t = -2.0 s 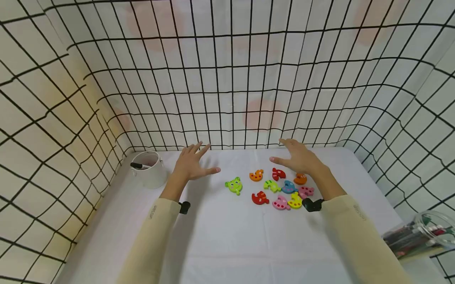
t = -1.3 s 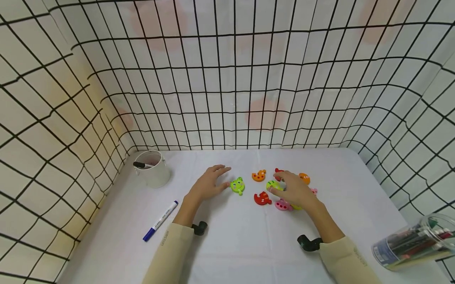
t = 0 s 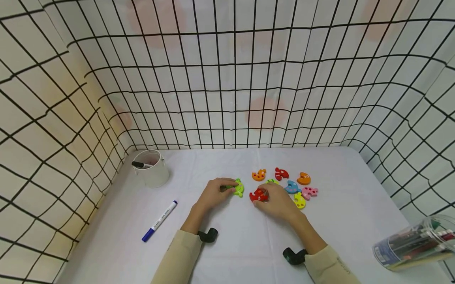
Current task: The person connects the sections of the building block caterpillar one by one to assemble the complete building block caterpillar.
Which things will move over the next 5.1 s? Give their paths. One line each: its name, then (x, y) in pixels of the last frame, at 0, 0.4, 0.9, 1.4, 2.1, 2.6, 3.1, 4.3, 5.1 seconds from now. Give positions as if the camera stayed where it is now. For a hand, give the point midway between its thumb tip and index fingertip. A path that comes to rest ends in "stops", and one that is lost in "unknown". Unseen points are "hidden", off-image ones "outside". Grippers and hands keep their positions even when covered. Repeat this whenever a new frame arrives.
red caterpillar body block: (259, 196) (249, 195) (246, 195) (245, 195) (245, 196) (244, 197) (242, 197) stops
orange caterpillar body block: (259, 175) (259, 175) (259, 175) (259, 175) (259, 175) (259, 175) (258, 175) (259, 177) (254, 193)
right hand: (259, 196) (250, 195) (247, 195) (246, 196) (246, 196) (254, 185) (263, 175) (260, 176) (254, 193)

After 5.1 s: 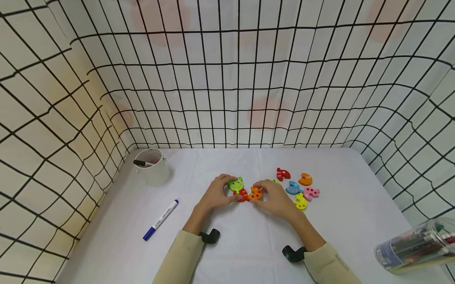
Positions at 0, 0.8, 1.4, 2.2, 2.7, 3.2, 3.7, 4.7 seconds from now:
orange caterpillar body block: (256, 193) (250, 198) (249, 199) stops
right hand: (255, 193) (251, 198) (251, 199) (257, 195) (274, 192) (284, 191) (288, 188) (280, 203)

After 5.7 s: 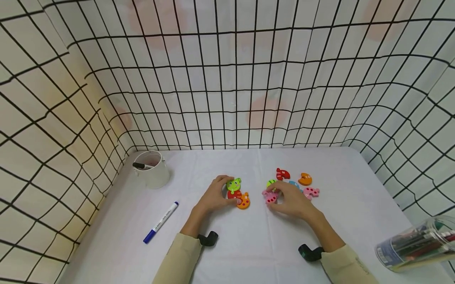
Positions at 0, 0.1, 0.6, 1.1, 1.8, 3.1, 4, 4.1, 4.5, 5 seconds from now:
pink caterpillar body block: (270, 196) (268, 195) (253, 191) (250, 194) stops
lime green caterpillar body block: (272, 183) (272, 183) (272, 183) (272, 183) (272, 183) (276, 186) (268, 186) (267, 186) (262, 185) (255, 186)
right hand: (270, 199) (268, 197) (253, 193) (250, 195) (252, 195) (278, 187) (270, 188) (269, 188) (263, 186) (257, 187)

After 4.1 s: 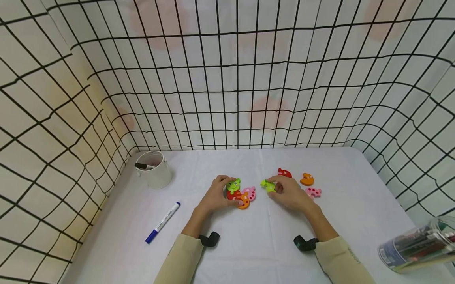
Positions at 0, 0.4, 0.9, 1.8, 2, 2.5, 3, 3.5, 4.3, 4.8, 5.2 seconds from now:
lime green caterpillar body block: (269, 186) (263, 185) (257, 186) (256, 187) (255, 187) (255, 186) stops
blue caterpillar body block: (295, 188) (295, 188) (295, 188) (295, 188) (295, 188) (295, 188) (296, 189) (296, 189) (292, 187) (279, 185) (268, 186)
right hand: (270, 188) (264, 186) (258, 187) (257, 189) (261, 186) (281, 185) (295, 187) (296, 189) (293, 186) (280, 185) (268, 186)

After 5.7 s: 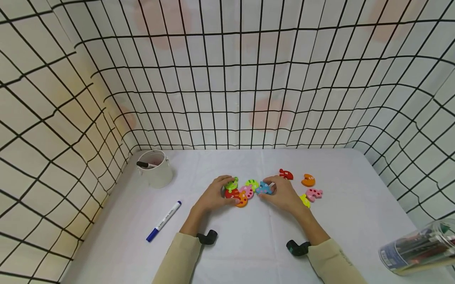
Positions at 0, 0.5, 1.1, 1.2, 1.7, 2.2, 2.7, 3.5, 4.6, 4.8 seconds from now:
blue caterpillar body block: (264, 189) (263, 190) (262, 191) (262, 191) (261, 192) (261, 192) (260, 192) (257, 191) stops
yellow caterpillar body block: (306, 201) (306, 201) (306, 201) (306, 201) (305, 203) (304, 205) (297, 203) (278, 192) (264, 196) (264, 196)
right hand: (264, 189) (263, 189) (263, 190) (266, 189) (288, 192) (303, 203) (297, 202) (277, 192) (265, 196) (264, 196)

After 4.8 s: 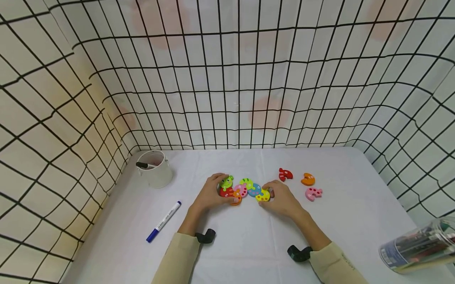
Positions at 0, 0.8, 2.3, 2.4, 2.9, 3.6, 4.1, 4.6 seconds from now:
red caterpillar body block: (285, 174) (285, 174) (284, 180) (283, 182) (281, 183) (272, 184) (269, 187) (269, 189)
right hand: (264, 196) (276, 188) (285, 181) (285, 182) (282, 184) (273, 186) (269, 190) (270, 190)

